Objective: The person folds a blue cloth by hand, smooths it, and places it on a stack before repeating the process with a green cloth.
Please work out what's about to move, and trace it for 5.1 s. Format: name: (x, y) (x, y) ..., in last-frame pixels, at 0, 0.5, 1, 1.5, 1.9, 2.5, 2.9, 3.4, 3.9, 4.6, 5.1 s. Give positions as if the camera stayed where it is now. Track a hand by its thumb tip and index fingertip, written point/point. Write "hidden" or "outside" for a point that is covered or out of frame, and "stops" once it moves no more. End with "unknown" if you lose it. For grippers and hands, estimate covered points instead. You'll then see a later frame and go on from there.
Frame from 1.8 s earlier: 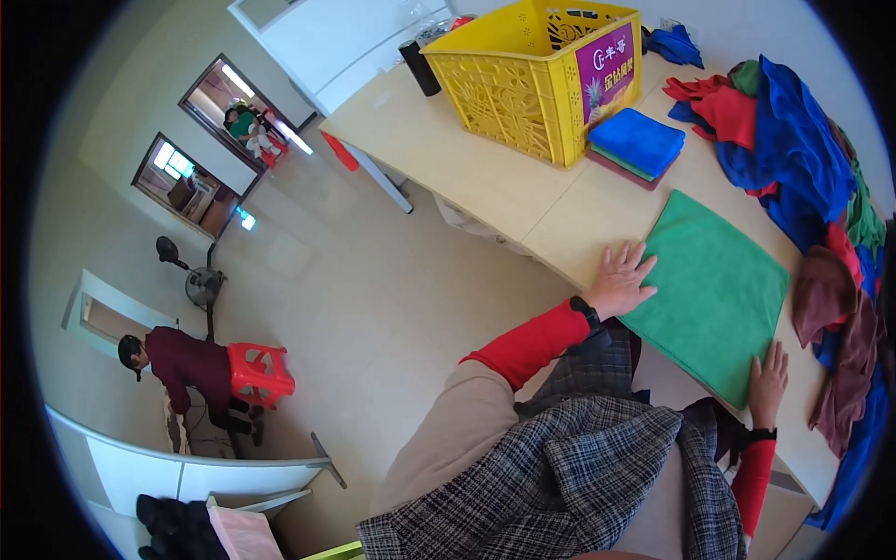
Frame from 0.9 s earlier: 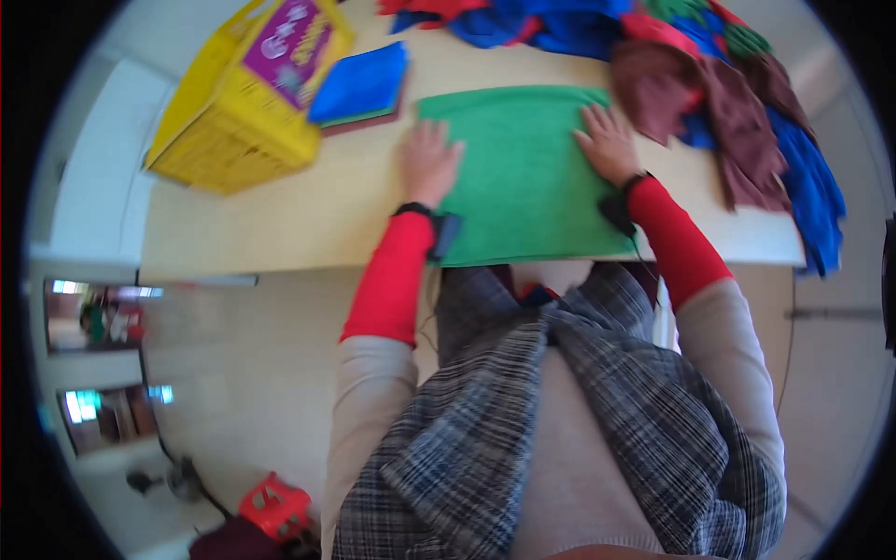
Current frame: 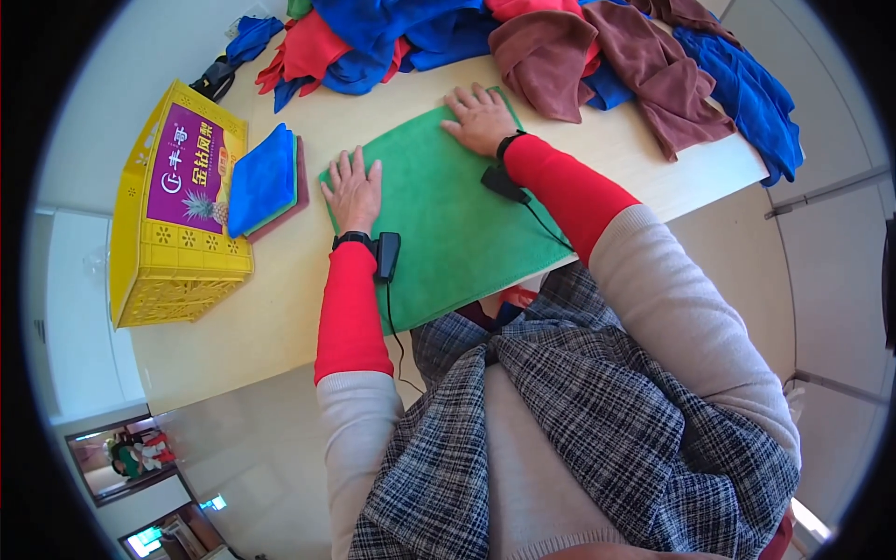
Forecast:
green cloth: (441, 207) (441, 207) (441, 207) (443, 217) (449, 251) (441, 210) (443, 213) (439, 214) (442, 218) stops
right hand: (443, 125)/(448, 97) (489, 115)/(501, 86) (490, 238)/(484, 188) (557, 271)/(529, 236) (576, 281)/(555, 264) (503, 150)/(512, 144) (523, 170)/(532, 163) (527, 166)/(539, 165) (439, 257)/(435, 206) (508, 220)/(515, 175) (549, 213)/(550, 182)

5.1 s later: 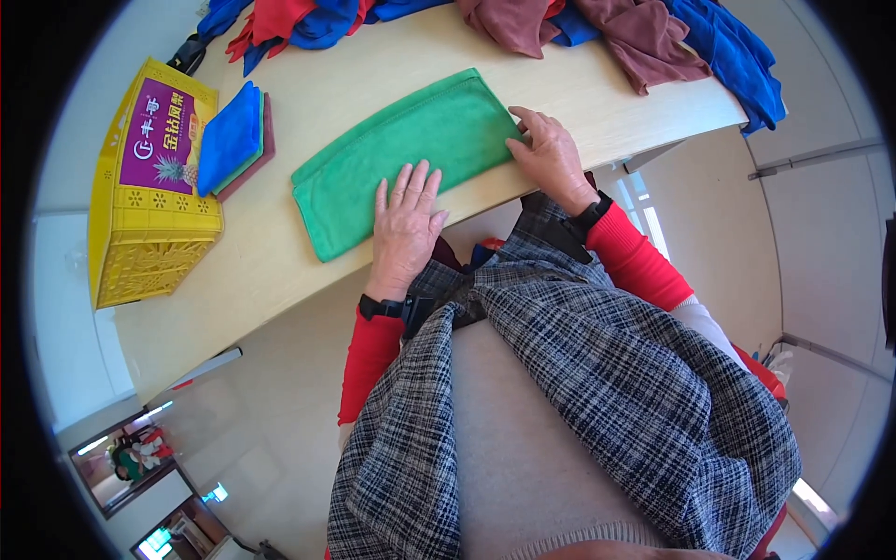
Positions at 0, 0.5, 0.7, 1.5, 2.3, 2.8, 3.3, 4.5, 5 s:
green cloth: (406, 157) (406, 151) (405, 155) (433, 172) (433, 171) (428, 174) (395, 178) (433, 147) (435, 144)
left hand: (441, 212)/(437, 169) (365, 204)/(347, 177) (342, 206)/(321, 184) (375, 221)/(354, 196) (349, 210)/(317, 209) (335, 213)/(334, 207) (299, 183)/(303, 169) (394, 164)/(385, 150) (422, 192)/(400, 155)
right hand: (513, 141)/(513, 110) (510, 149)/(506, 118) (512, 148)/(505, 121) (472, 177)/(465, 149) (497, 125)/(506, 86) (433, 242)/(422, 171) (396, 254)/(378, 193) (440, 263)/(416, 218) (387, 217)/(382, 178)

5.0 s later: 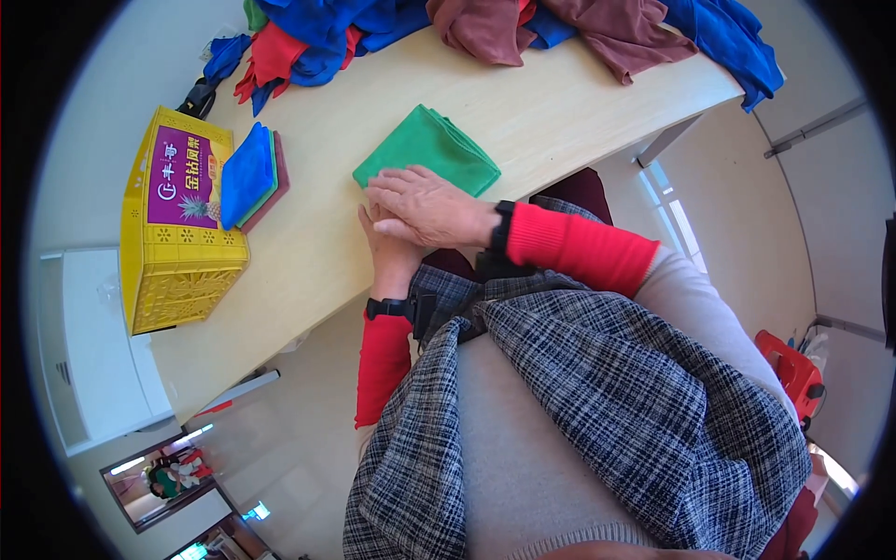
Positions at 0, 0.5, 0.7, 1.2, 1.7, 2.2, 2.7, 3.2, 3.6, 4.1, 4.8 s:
left hand: (423, 211)/(399, 179) (423, 209)/(391, 183) (420, 212)/(387, 187) (400, 179)/(377, 159) (435, 230)/(412, 199) (427, 227)/(414, 201) (413, 253)/(402, 223) (408, 251)/(397, 226) (404, 260)/(397, 238) stops
right hand: (387, 239)/(381, 203) (404, 179)/(400, 146) (413, 167)/(409, 133) (394, 181)/(384, 150) (412, 183)/(402, 148) (419, 185)/(407, 151) (429, 178)/(418, 145) unknown

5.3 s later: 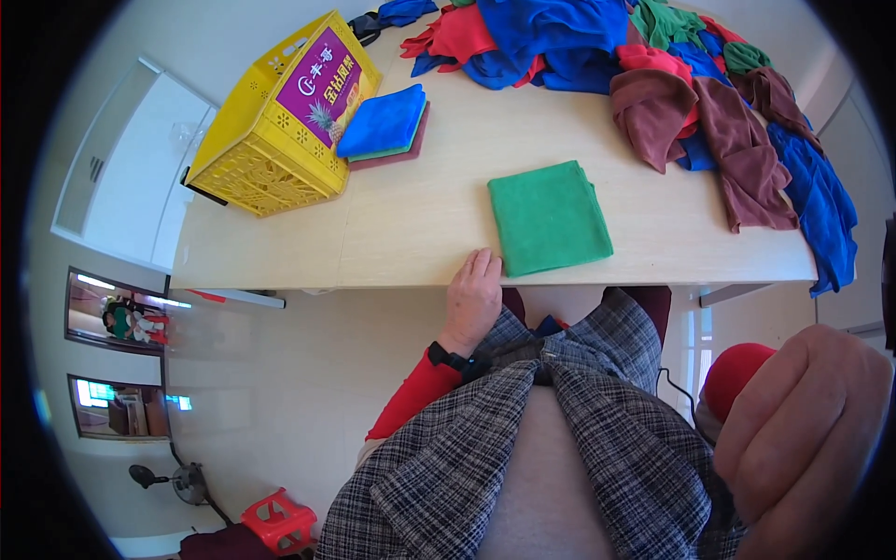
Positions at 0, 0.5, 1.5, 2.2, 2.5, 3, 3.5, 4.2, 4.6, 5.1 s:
green cloth: (549, 218) (549, 218) (547, 212) (550, 216) (546, 219) (554, 214) (550, 211) (537, 213) (510, 227) (514, 221)
left hand: (496, 277)/(498, 261) (488, 266)/(489, 247) (531, 258)/(520, 222) (524, 219)/(515, 188) (525, 218)/(514, 187) (548, 255)/(542, 219) (555, 265)/(546, 222) (532, 278)/(532, 247) (551, 270)/(549, 261) (542, 226)/(536, 211)

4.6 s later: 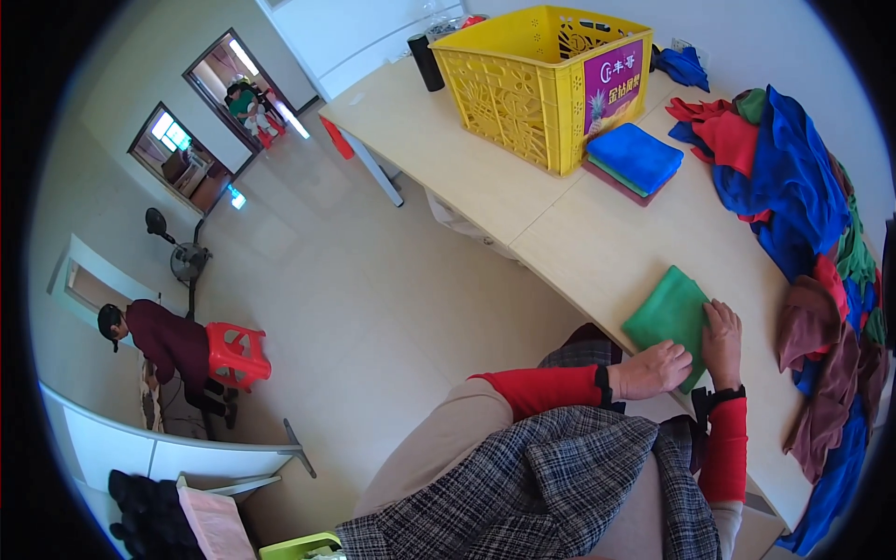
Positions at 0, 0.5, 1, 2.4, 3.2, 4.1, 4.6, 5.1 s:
left hand: (675, 380)/(679, 372) (696, 344)/(699, 330) (684, 326)/(693, 293) (677, 336)/(688, 307) (645, 336)/(663, 326) (646, 384)/(673, 368) (648, 393)/(674, 378) (647, 392)/(670, 381)
right hand: (709, 329)/(711, 306) (690, 341)/(708, 317) (678, 334)/(706, 315) (689, 320)/(710, 302) (692, 342)/(720, 325) (692, 317)/(705, 293) (681, 334)/(699, 308) (691, 330)/(710, 306)

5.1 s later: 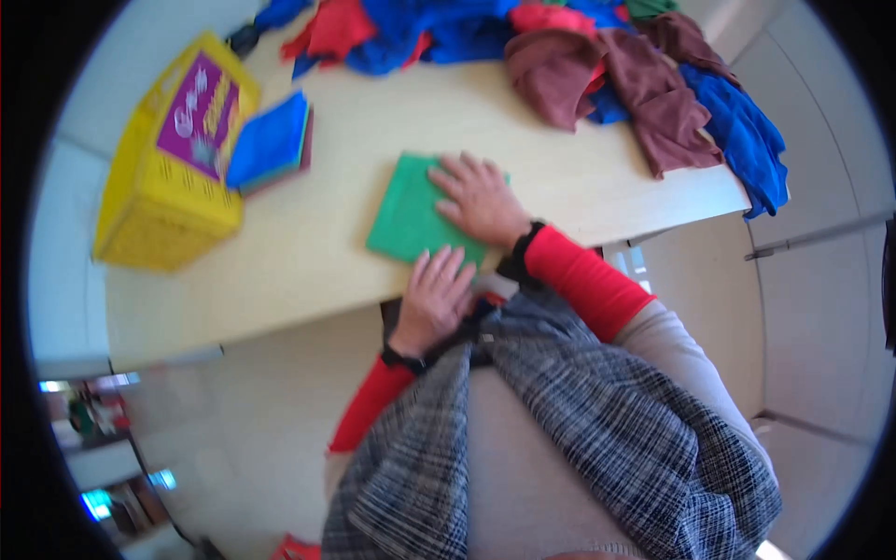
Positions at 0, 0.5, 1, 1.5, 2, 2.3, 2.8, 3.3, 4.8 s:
left hand: (463, 293)/(467, 267) (440, 282)/(436, 258) (429, 220)/(425, 192) unknown
right hand: (439, 208)/(431, 173) (421, 216)/(424, 180) (444, 221)/(448, 187) (464, 226)/(469, 191) (463, 230)/(471, 193) (467, 234)/(473, 193) (478, 234)/(482, 194) (494, 236)/(492, 197) (436, 211)/(426, 178)

